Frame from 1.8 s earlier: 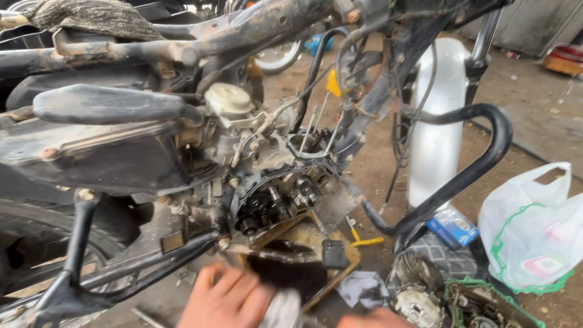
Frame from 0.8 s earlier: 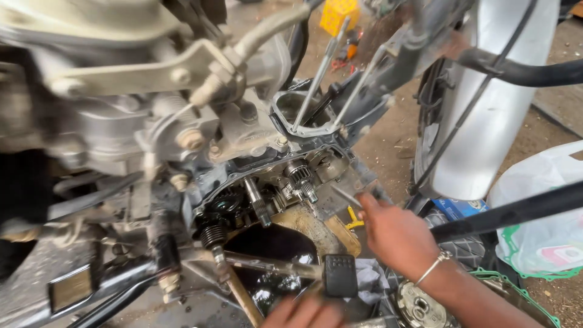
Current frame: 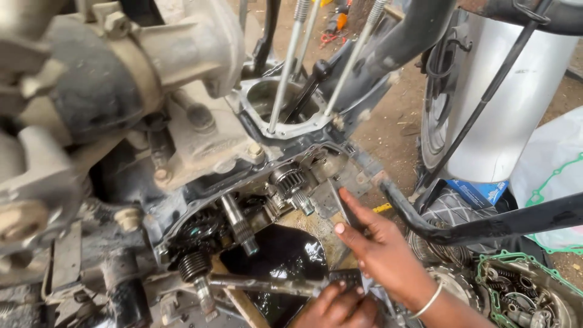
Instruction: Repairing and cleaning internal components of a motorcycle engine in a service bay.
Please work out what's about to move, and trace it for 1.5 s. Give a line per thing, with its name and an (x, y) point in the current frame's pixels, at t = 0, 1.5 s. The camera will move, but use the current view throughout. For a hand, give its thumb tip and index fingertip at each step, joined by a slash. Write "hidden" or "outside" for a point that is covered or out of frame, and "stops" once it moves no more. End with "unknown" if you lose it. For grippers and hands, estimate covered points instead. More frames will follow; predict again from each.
flat metal scraper blade: (345, 210) (329, 221)
left hand: (371, 323)/(373, 314) (340, 308)/(340, 305)
right hand: (333, 231)/(341, 194) (321, 243)/(325, 208)

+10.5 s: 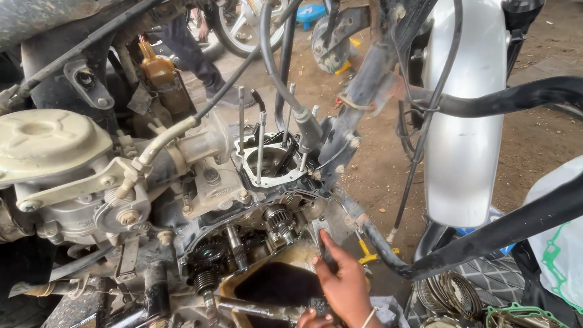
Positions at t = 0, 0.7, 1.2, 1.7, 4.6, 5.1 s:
flat metal scraper blade: (323, 242) (322, 243) (322, 242) (320, 248) (342, 236) (339, 237)
left hand: (321, 318)/(325, 315) (331, 324)/(331, 324) (335, 321)/(333, 326) (340, 320)/(333, 323) unknown
right hand: (314, 260)/(323, 231) (312, 260)/(321, 231) (313, 262)/(322, 232) (311, 267)/(316, 239) (331, 248)/(337, 223) (333, 255)/(336, 222)

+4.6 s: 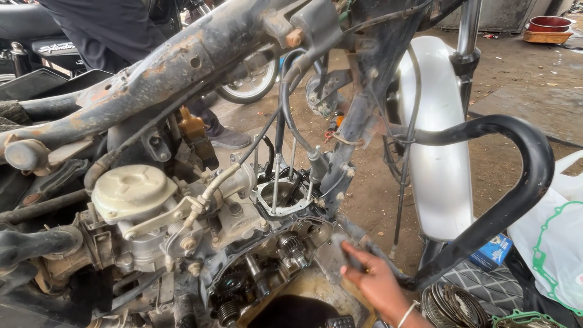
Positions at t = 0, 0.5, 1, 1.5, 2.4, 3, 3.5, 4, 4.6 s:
flat metal scraper blade: (349, 254) (347, 255) (340, 255) (341, 253) (343, 253) (331, 266) (357, 251) (346, 250) (331, 262)
right hand: (340, 266)/(343, 243) (343, 273)/(342, 242) (348, 276)/(335, 243) (357, 282)/(334, 248) (345, 273)/(351, 244) (342, 287)/(344, 273) (359, 269)/(367, 256) (349, 263)/(355, 266) (343, 282)/(345, 270)

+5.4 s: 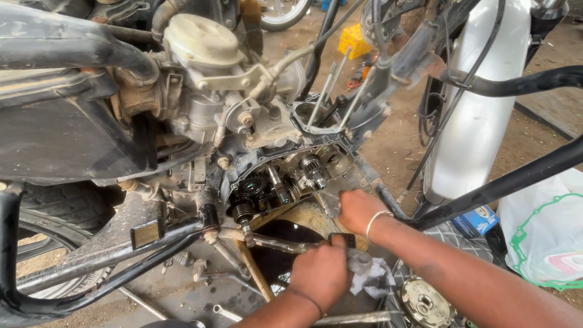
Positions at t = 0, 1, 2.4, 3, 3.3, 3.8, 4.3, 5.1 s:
flat metal scraper blade: (330, 203) (344, 197) (344, 190) (320, 195) (319, 194) (319, 201) (337, 186) (328, 196)
left hand: (344, 270)/(334, 249) (343, 275)/(332, 251) (324, 272)/(317, 249) (344, 262)/(319, 236) (347, 244)/(325, 238) (346, 248)/(324, 242) (348, 248)/(326, 245) (351, 247)/(328, 241)
right hand: (346, 212)/(345, 206) (357, 206)/(358, 198) (362, 199)/(356, 188) (318, 202)/(336, 201) (314, 198)/(326, 210) (320, 203)/(332, 215) (336, 190)/(343, 203) (331, 194)/(342, 207)

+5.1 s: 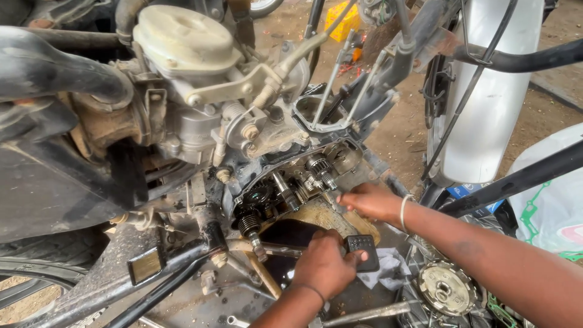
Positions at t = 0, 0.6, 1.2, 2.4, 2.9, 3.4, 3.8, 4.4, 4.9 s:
flat metal scraper blade: (334, 198) (349, 182) (329, 196) (326, 196) (328, 195) (326, 197) (328, 197) (331, 196) (327, 198)
right hand: (337, 195)/(350, 209) (346, 188)/(356, 201) (334, 200)/(345, 210) (328, 202)/(339, 215) (332, 198)/(344, 212) (327, 203)/(344, 210) (332, 202)/(347, 210) (333, 198)/(345, 208) (330, 205)/(347, 208)

